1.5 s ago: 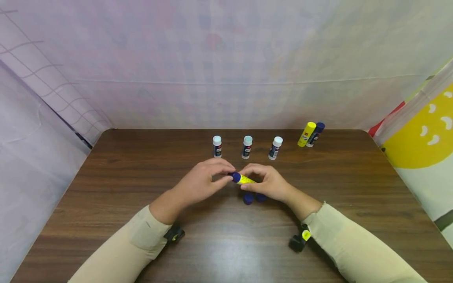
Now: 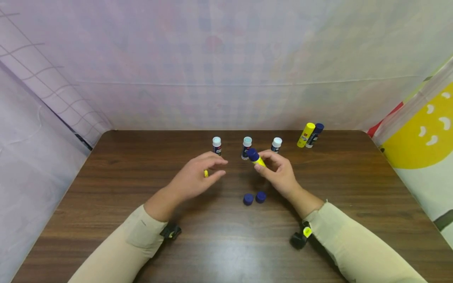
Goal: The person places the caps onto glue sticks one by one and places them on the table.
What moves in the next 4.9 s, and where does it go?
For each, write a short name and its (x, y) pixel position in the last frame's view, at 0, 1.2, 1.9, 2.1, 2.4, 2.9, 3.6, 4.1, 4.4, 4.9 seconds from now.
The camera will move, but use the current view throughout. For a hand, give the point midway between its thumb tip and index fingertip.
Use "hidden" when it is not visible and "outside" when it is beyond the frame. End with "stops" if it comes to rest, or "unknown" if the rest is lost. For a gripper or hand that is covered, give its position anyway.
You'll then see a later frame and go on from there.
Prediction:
yellow glue stick: (260, 163) (251, 175) (247, 184) (247, 184) (247, 183) (247, 181) (246, 173) stops
dark blue cap: (253, 155) (239, 169) (232, 181) (232, 181) (231, 180) (229, 175) stops
left hand: (233, 168) (239, 172) (242, 182) (242, 181) (242, 180) (240, 176) stops
right hand: (262, 162) (251, 174) (244, 183) (244, 184) (244, 184) (245, 181) (251, 170) stops

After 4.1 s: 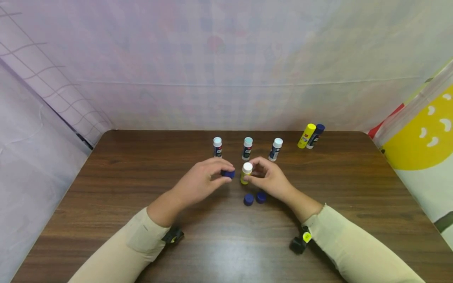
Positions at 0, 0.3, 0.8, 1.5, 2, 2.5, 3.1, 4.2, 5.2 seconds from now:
right hand: (252, 173) (252, 173) (252, 172) (259, 162) (282, 147) (291, 137) (281, 143) (280, 145) (275, 148)

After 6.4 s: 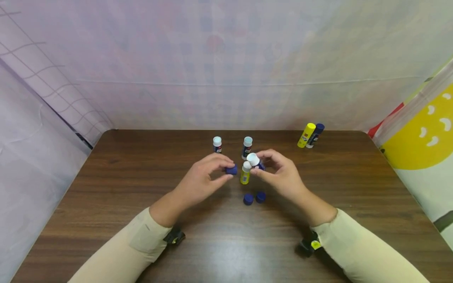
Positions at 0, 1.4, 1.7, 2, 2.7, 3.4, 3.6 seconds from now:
dark blue cap: (231, 170) (234, 174) (235, 175) (236, 175) (237, 178) (239, 176) (240, 174)
dark blue glue stick: (257, 164) (253, 176) (253, 176) (253, 177) (252, 180) (253, 178) (256, 176)
right hand: (259, 164) (250, 176) (251, 176) (250, 177) (248, 180) (250, 178) (252, 176)

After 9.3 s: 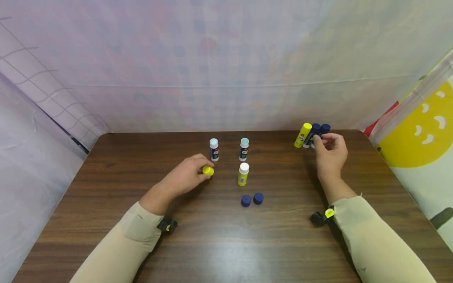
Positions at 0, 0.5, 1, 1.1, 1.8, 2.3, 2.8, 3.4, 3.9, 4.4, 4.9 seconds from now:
yellow cap: (208, 171) (209, 167) (211, 161) (211, 161) (214, 162) (216, 163) (217, 164) (218, 164) (218, 165) (219, 164) (222, 166)
left hand: (220, 170) (220, 167) (222, 162) (222, 162) (225, 163) (226, 164) (227, 165) (228, 165) (228, 166) stops
right hand: (323, 136) (294, 135) (266, 144) (262, 147) (246, 165) (245, 169) (245, 171) (246, 172) (247, 169) (249, 168) (246, 171)

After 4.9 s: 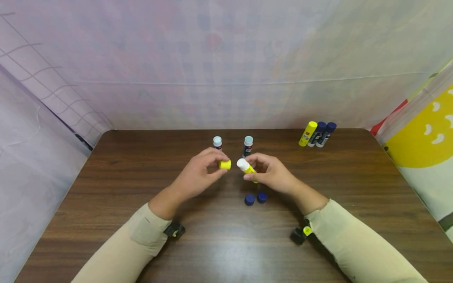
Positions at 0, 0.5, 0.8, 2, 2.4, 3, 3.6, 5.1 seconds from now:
yellow cap: (225, 165) (228, 167) (229, 168) (232, 172) (234, 174) (236, 177) (236, 176) (241, 167)
left hand: (235, 167) (238, 169) (239, 170) (239, 174) (240, 176) (241, 177) (242, 176) (242, 171)
right hand: (250, 170) (247, 175) (246, 176) (246, 177) (244, 178) (246, 181) (245, 179) (251, 170)

